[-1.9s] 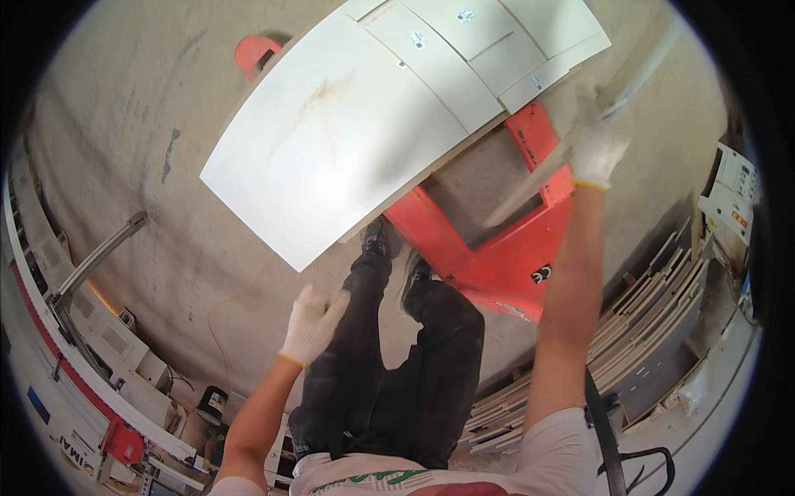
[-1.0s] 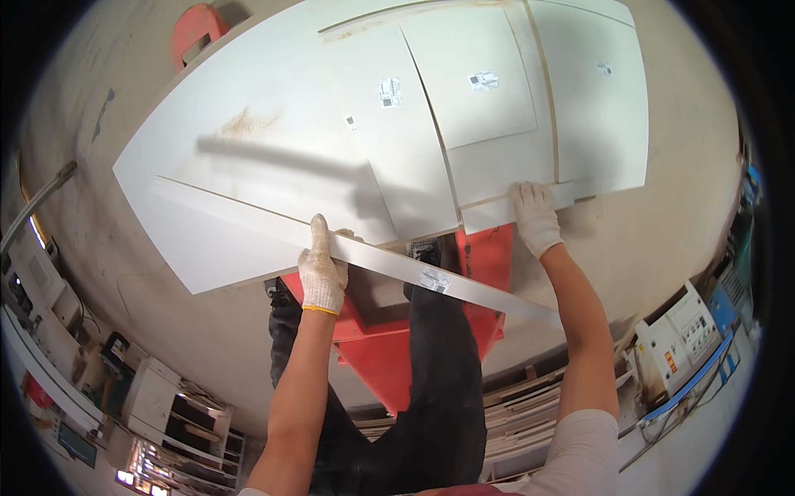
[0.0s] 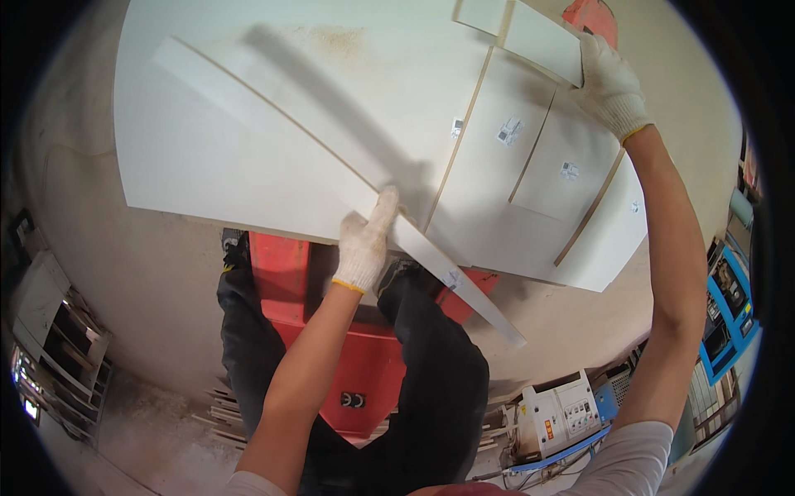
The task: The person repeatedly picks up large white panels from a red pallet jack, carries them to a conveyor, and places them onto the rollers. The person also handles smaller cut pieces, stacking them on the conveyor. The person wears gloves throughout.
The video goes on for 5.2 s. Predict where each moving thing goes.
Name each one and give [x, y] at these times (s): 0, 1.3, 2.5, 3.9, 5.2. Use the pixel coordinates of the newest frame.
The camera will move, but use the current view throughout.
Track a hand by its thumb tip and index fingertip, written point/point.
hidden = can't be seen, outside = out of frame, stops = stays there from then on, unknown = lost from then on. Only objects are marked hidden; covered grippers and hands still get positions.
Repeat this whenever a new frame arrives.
long narrow white strip: [366, 198] [400, 216] [418, 226] [533, 157] hidden
short white strip: [528, 33] [453, 204] [459, 233] [600, 349] hidden
medium-length white strip: [482, 12] [446, 209] [460, 250] [597, 327] hidden
long white rectangular panel: [494, 161] [494, 161] [494, 161] [112, 379] hidden
left hand: [395, 191]/[395, 201] [433, 260]/[422, 240] [393, 236]/[418, 224] [217, 445]/[224, 417] unknown
right hand: [576, 75]/[578, 42] [456, 245]/[463, 215] [459, 272]/[492, 231] [563, 399]/[550, 361] unknown

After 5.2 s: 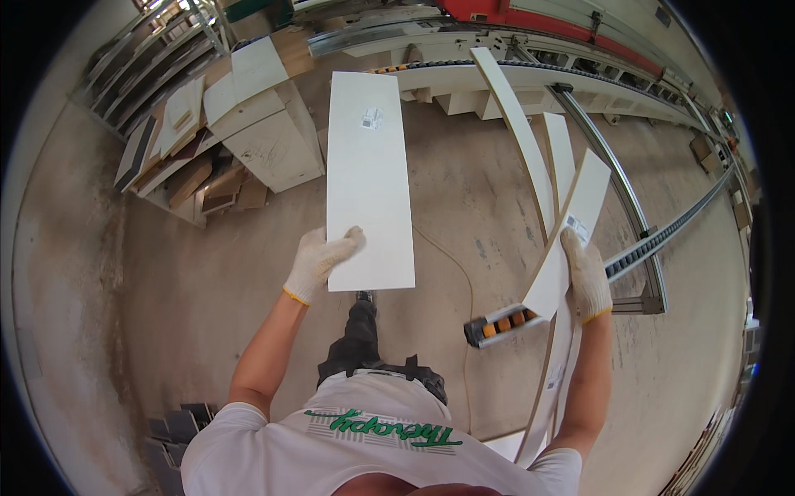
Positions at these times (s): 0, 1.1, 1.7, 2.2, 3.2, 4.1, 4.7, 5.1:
long narrow white strip: [547, 211] [416, 65] [415, 65] [409, 61] [410, 70] [406, 65] [398, 54] [399, 55]
short white strip: [569, 236] [429, 65] [426, 65] [423, 62] [424, 43] [422, 46] stops
medium-length white strip: [565, 248] [437, 79] [432, 79] [427, 70] [421, 59] [416, 58] stops
long white rectangular panel: [369, 177] [371, 56] [373, 63] [374, 72] [374, 72] [374, 65] stops
left hand: [359, 233]/[361, 236] [373, 65]/[361, 92] [392, 39]/[397, 36] [395, 45]/[397, 45] [389, 50]/[396, 45] [394, 46]/[397, 44] [376, 38]/[372, 34] [391, 52]/[385, 46]
right hand: [567, 229]/[557, 238] [422, 58]/[434, 73] [419, 58]/[430, 73] [421, 56]/[430, 70] [419, 49]/[433, 48] [419, 50]/[419, 56] stops

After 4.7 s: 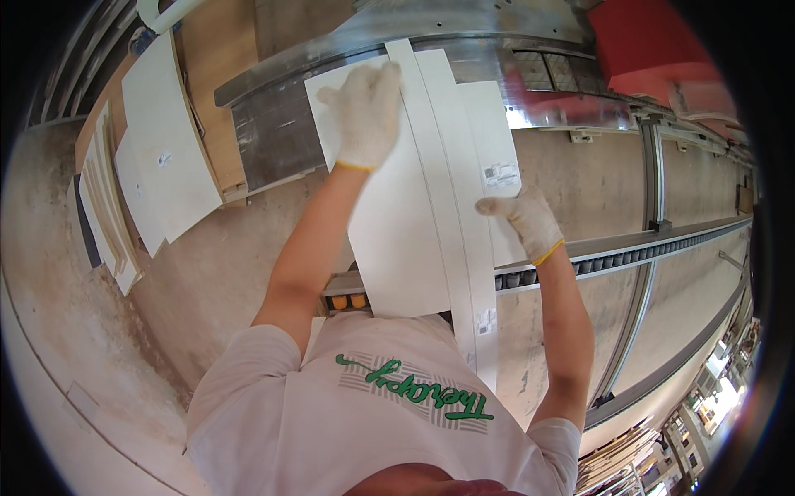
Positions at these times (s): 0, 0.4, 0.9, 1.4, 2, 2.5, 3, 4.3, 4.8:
long narrow white strip: [443, 205] [427, 193] [418, 162] [430, 150] [444, 176] [441, 168] [454, 184] [421, 158] [470, 130]
short white strip: [494, 171] [495, 171] [492, 163] [483, 124] [487, 118] [489, 110] [491, 112] [484, 106] [512, 104]
medium-length white strip: [470, 205] [471, 197] [468, 191] [467, 188] [468, 200] [470, 198] [471, 205] [476, 191] [496, 189]
long white rectangular panel: [385, 192] [385, 188] [379, 184] [378, 182] [384, 189] [380, 182] [380, 182] [379, 158] [412, 131]
left hand: [397, 98]/[387, 86] [429, 164]/[418, 143] [438, 151]/[424, 126] [436, 149]/[426, 127] [442, 123]/[446, 111] [458, 104]/[462, 84] [464, 99]/[460, 84] [364, 181]/[367, 189] [380, 178]/[384, 192]
right hand: [481, 204]/[481, 187] [482, 206]/[482, 187] [480, 201]/[479, 184] [470, 159]/[469, 143] [468, 144]/[477, 147] [472, 175]/[485, 171] [458, 167]/[513, 148] [454, 156]/[515, 151] [478, 157]/[533, 150]

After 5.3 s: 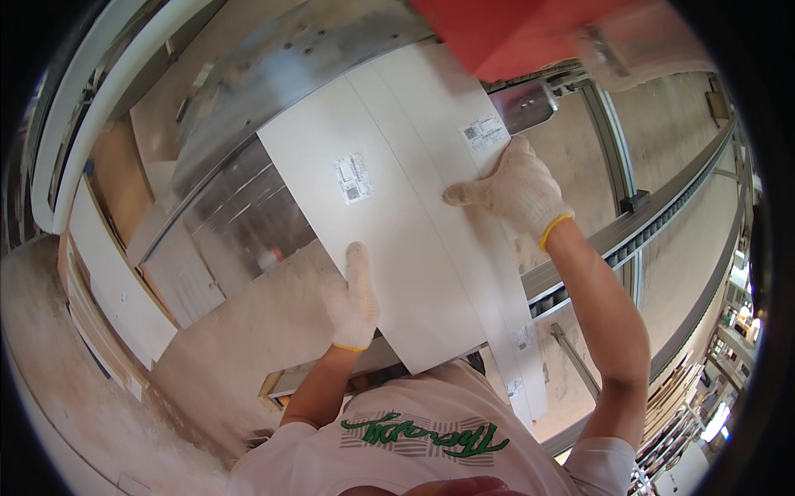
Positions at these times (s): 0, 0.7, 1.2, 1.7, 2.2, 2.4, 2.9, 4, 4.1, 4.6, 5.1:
long narrow white strip: [450, 229] [561, 185] [607, 180] [629, 157] [665, 183] [670, 184] [717, 174] [717, 174] [717, 174] hidden hidden
short white strip: [481, 130] [622, 97] [662, 100] [667, 90] [693, 115] [693, 115] hidden hidden hidden hidden hidden
medium-length white strip: [484, 223] [607, 176] [643, 169] [654, 140] [675, 163] [676, 164] hidden hidden hidden hidden hidden
long white rectangular panel: [375, 223] [607, 164] [644, 156] [663, 139] [657, 119] [652, 104] [728, 291] hidden hidden hidden hidden
left hand: [352, 245]/[362, 248] [517, 143]/[512, 186] [580, 111]/[570, 148] [616, 96]/[605, 124] [630, 80]/[610, 91] [630, 71]/[610, 74] [632, 357]/[622, 344] [543, 442]/[546, 440] [524, 447]/[526, 444] [491, 453]/[487, 451] [509, 465]/[506, 462]
right hand: [454, 199]/[513, 160] [573, 126]/[591, 112] [616, 106]/[621, 101] [636, 92]/[644, 85] [655, 160]/[664, 152] [633, 278]/[645, 268] [532, 410]/[534, 404] outside outside outside [476, 490]/[476, 488]

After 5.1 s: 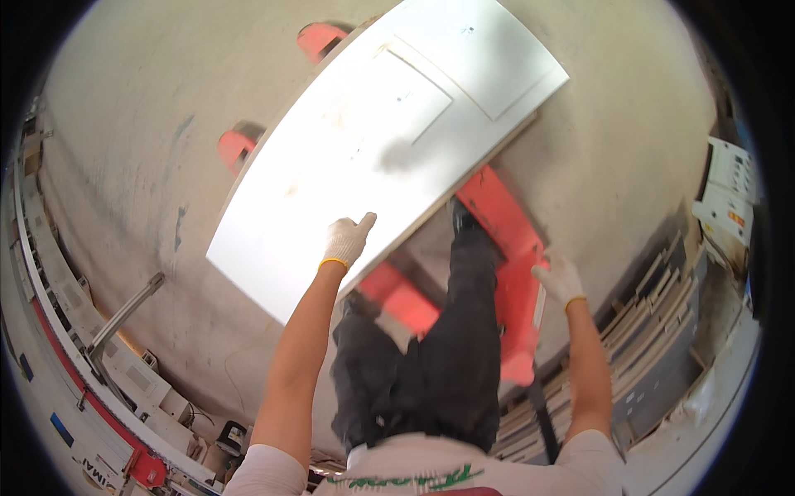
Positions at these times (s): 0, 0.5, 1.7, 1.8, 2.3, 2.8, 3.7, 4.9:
small white panel: [397, 99] [396, 94] [390, 136] [353, 192] outside outside outside outside
large white square panel: [478, 50] [474, 53] [508, 97] [507, 98] [202, 494] [155, 469] outside hidden
left hand: [372, 218]/[359, 241] [395, 118]/[372, 146] [370, 181]/[367, 172] [342, 242]/[336, 234] outside outside outside outside
right hand: [537, 271]/[547, 253] [530, 64]/[547, 48] [545, 157]/[541, 152] [548, 162]/[542, 154] outside/[325, 457] outside/[235, 469] outside outside

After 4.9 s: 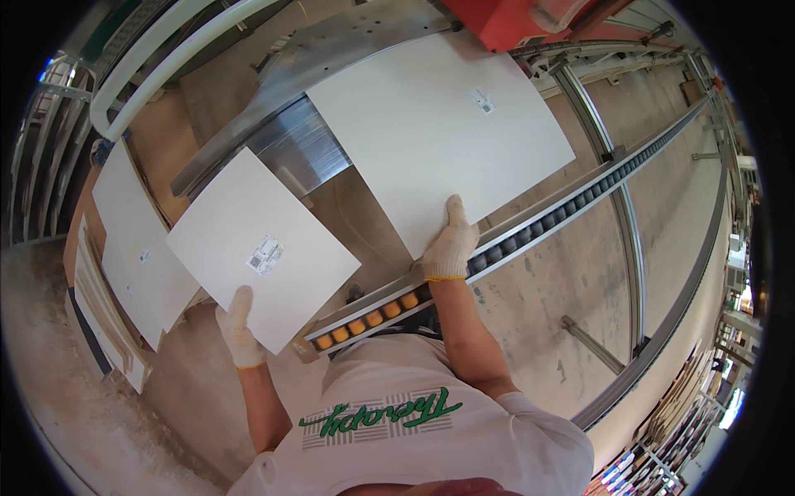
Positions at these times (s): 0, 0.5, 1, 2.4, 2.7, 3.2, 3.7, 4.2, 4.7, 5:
small white panel: [261, 248] [335, 238] [258, 352] [333, 116] [333, 93] [449, 45] [532, 48] [624, 78] hidden hidden
large white square panel: [441, 130] [517, 103] [645, 58] [645, 58] [645, 58] [645, 58] [645, 58] hidden hidden hidden
left hand: [245, 290]/[245, 275] [292, 285]/[289, 262] [277, 285]/[285, 272] [224, 174]/[226, 203] [218, 182]/[220, 209] [205, 197]/[209, 213] [199, 202]/[205, 220] [204, 171]/[197, 182] [421, 386]/[410, 381] outside/[439, 494]
right hand: [455, 197]/[454, 193] [531, 150]/[513, 147] [530, 135]/[543, 126] [334, 169]/[407, 141] [330, 163]/[395, 126] [425, 117]/[486, 91] [498, 86]/[543, 77] [454, 216]/[486, 195] [423, 483]/[423, 480] outside

